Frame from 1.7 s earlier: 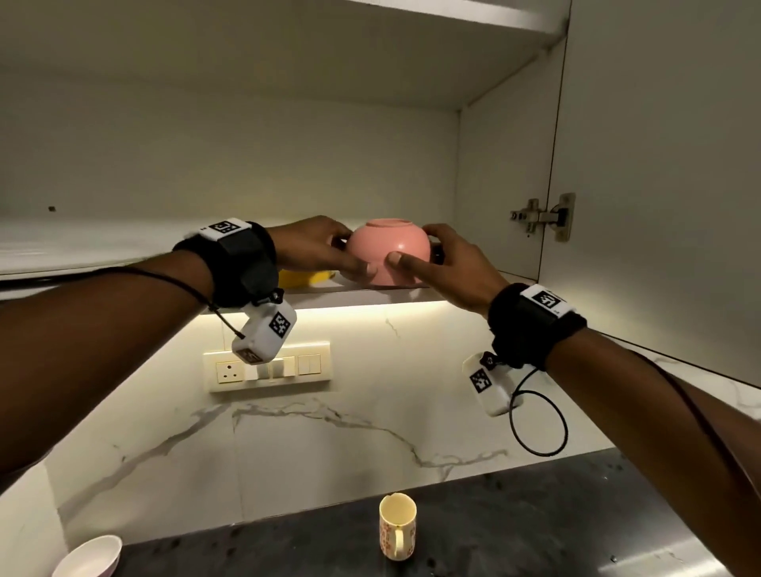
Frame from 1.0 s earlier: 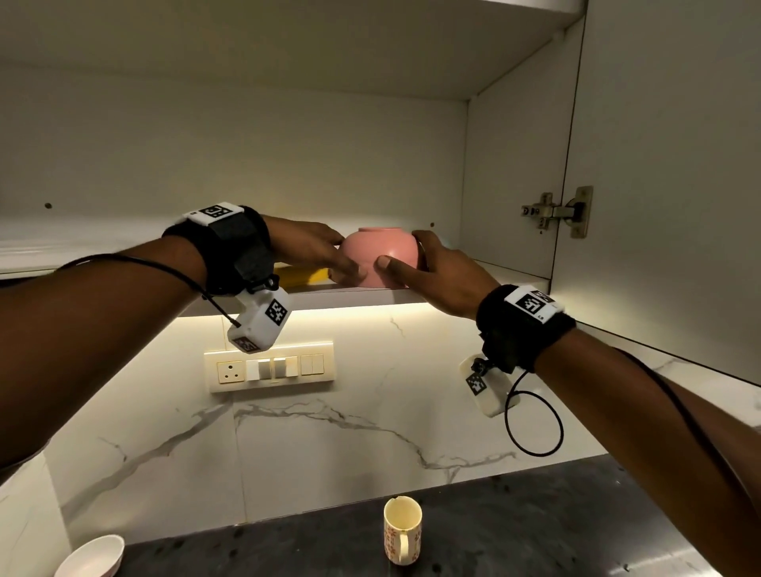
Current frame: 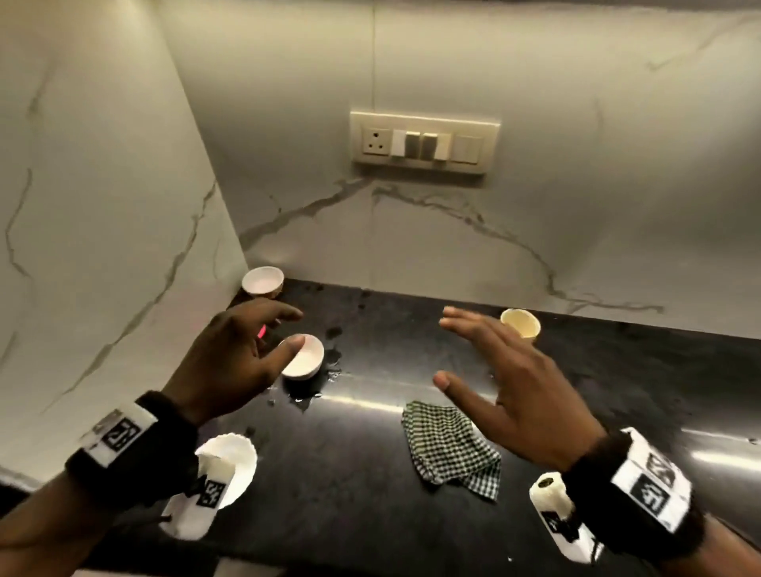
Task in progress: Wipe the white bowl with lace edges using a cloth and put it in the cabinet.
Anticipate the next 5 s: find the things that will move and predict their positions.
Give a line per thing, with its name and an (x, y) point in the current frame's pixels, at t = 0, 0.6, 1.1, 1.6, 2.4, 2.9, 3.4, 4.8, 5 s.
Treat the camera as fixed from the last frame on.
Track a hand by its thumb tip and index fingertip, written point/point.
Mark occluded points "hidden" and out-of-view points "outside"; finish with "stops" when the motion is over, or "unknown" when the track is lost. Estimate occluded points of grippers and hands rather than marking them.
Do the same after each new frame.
small white floral bowl: (304, 357) (304, 357) (307, 352) (344, 353) (351, 357) (391, 383) (385, 374) (404, 347) (401, 335)
checkered cloth: (449, 447) (432, 437) (435, 418) (429, 364) (372, 360) (396, 375) (390, 354) (462, 321) (437, 322)
left hand: (302, 339)/(304, 319) (294, 387)/(287, 353) (321, 380)/(285, 330) (349, 385)/(340, 329) (377, 394)/(377, 310) (390, 407)/(417, 319) (390, 406)/(399, 298) (388, 346)/(378, 356) (394, 330)/(402, 341)
right hand: (438, 377)/(442, 322) (457, 457)/(433, 427) (443, 410)/(432, 403) (435, 355)/(423, 340) (397, 411)/(390, 399) (437, 388)/(419, 393) (426, 389)/(381, 376) (451, 338)/(441, 318) (430, 324)/(412, 300)

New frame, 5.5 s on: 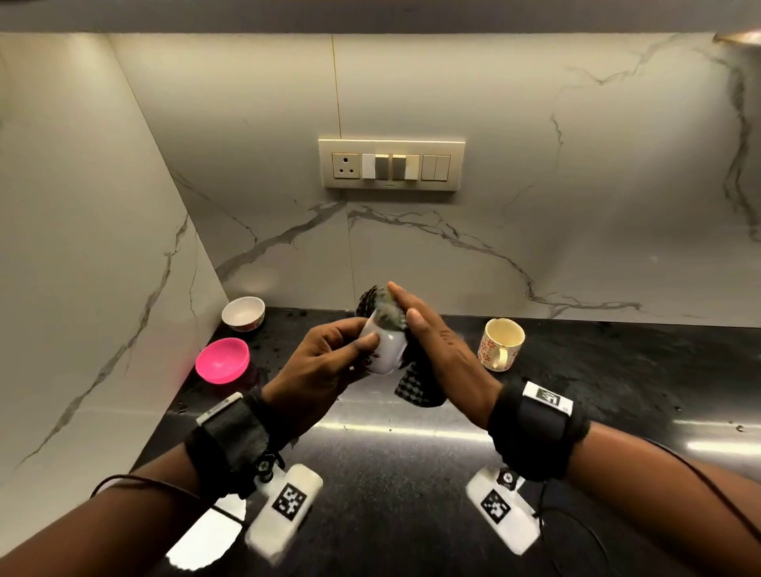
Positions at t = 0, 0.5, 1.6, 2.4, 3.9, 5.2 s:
small white floral bowl: (383, 345) (405, 329) (413, 348) (387, 355) outside outside
checkered cloth: (407, 353) (428, 380) (420, 408) (471, 480) hidden (559, 427)
left hand: (372, 338)/(390, 330) (395, 358)/(411, 353) (389, 365)/(410, 351) (369, 360)/(383, 347) outside (614, 31)/outside
right hand: (415, 311)/(391, 291) (434, 319)/(388, 344) (430, 330)/(381, 352) (472, 434)/(467, 431) outside outside

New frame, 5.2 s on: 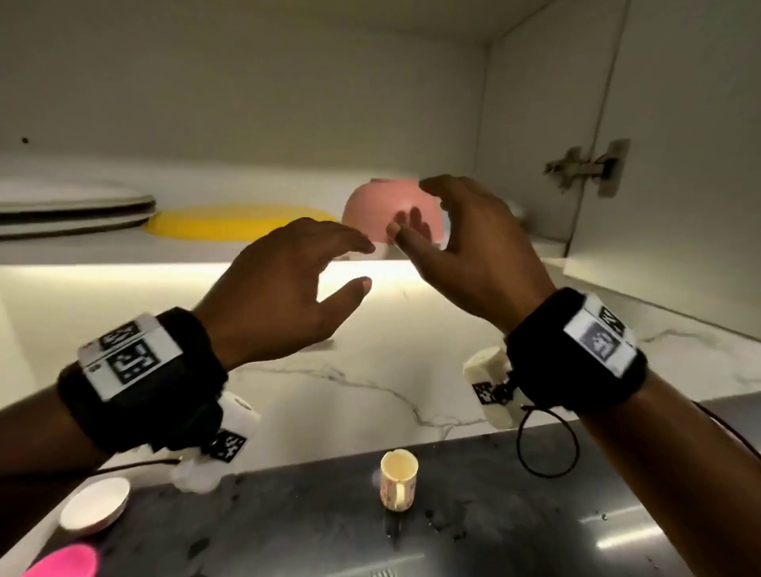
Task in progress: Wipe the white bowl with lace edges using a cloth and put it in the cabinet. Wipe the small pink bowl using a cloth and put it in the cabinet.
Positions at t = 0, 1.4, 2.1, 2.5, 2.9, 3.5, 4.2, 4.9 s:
checkered cloth: (383, 572) outside outside outside outside outside outside outside
left hand: (367, 282)/(371, 249) outside outside outside outside outside/(160, 541) outside/(185, 573) outside/(169, 569)
right hand: (395, 222)/(424, 184) outside outside outside outside/(162, 565) (216, 575)/outside outside outside

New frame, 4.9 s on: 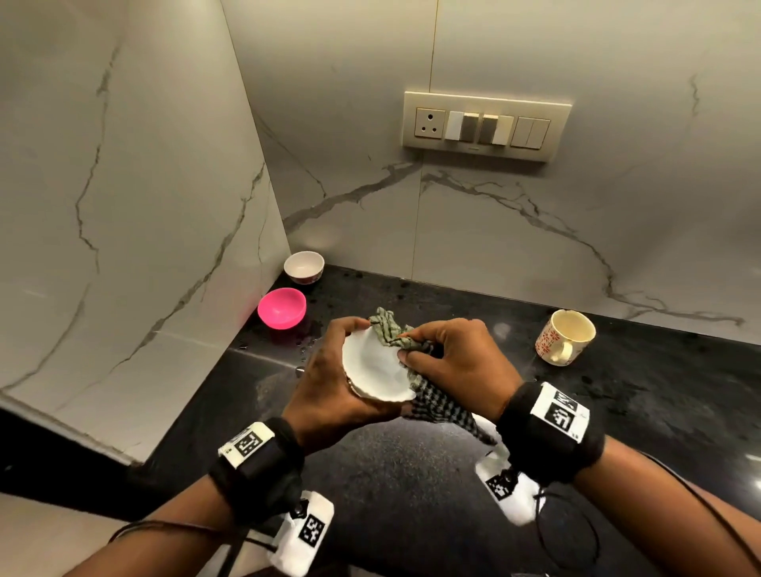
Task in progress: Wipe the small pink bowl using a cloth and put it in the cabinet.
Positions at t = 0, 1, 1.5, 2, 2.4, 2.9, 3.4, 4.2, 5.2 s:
checkered cloth: (426, 383) (382, 364) (394, 355) (429, 400) (456, 409) (421, 434) (447, 452) stops
white bowl with lace edges: (378, 366) (371, 384) (374, 375) (356, 365) (337, 360) (356, 356) (460, 283) outside outside
left hand: (409, 409)/(371, 326) (388, 426)/(374, 328) (400, 413)/(383, 329) (380, 409)/(356, 329) (361, 402)/(326, 322) (382, 398)/(346, 319) (496, 289)/(449, 215) outside outside
right hand: (404, 352)/(400, 346) (446, 411)/(378, 404) (435, 399)/(384, 384) (454, 400)/(417, 383) (467, 411)/(438, 393) (411, 457)/(408, 412) (470, 326)/(522, 229) unknown

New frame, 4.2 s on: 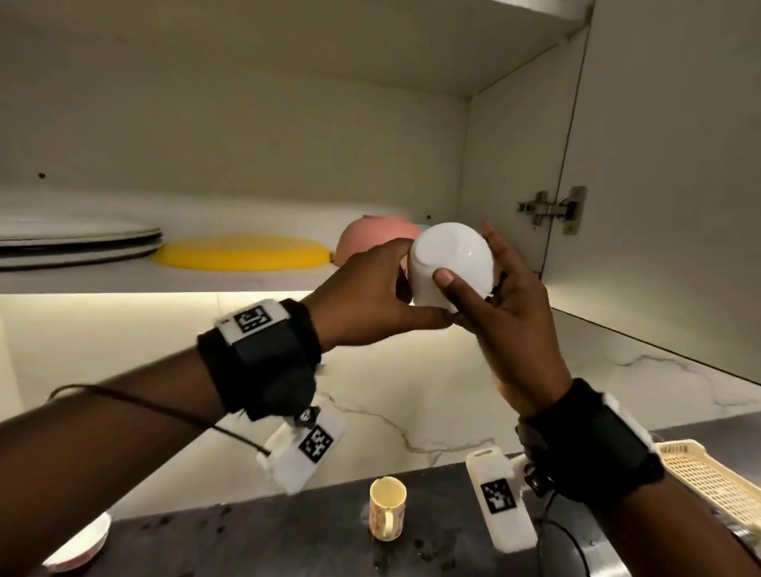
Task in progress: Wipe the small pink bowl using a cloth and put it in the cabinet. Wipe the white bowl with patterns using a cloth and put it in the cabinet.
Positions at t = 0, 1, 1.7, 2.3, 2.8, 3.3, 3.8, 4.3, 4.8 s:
white bowl with lace edges: (451, 265) (471, 253) (453, 249) (445, 253) (445, 253) hidden hidden hidden hidden
left hand: (456, 316)/(444, 260) (477, 271)/(443, 262) (451, 255)/(428, 243) (438, 275)/(424, 268) (266, 486)/(254, 478) outside outside outside outside
right hand: (443, 272)/(481, 226) (487, 254)/(482, 262) (461, 257)/(466, 262) (440, 298)/(442, 273) (322, 516)/(309, 484) outside outside outside outside

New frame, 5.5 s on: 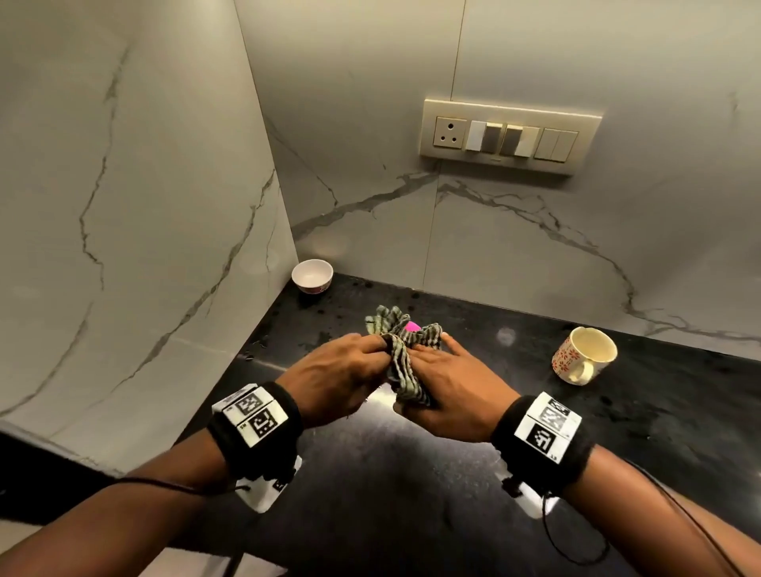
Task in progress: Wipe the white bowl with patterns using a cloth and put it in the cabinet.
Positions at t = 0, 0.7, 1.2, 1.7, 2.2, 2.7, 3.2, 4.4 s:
checkered cloth: (402, 351) (441, 352) (434, 390) (431, 382) (436, 393) (473, 368) (531, 318) (482, 357)
small bright pink bowl: (410, 330) (410, 330) (416, 361) (409, 378) (429, 333) (428, 335) (471, 358) (472, 310)
left hand: (388, 373)/(387, 373) (425, 342)/(412, 295) (404, 338)/(416, 319) (400, 339)/(420, 326) (414, 322)/(417, 293) (425, 308)/(423, 290) (415, 335)/(432, 334) (434, 351)/(444, 347)
right hand: (398, 404)/(388, 365) (415, 373)/(403, 342) (463, 410)/(403, 377) (450, 402)/(404, 362) (418, 392)/(402, 372) (438, 374)/(436, 347) (497, 317)/(493, 296) (487, 319)/(429, 325)

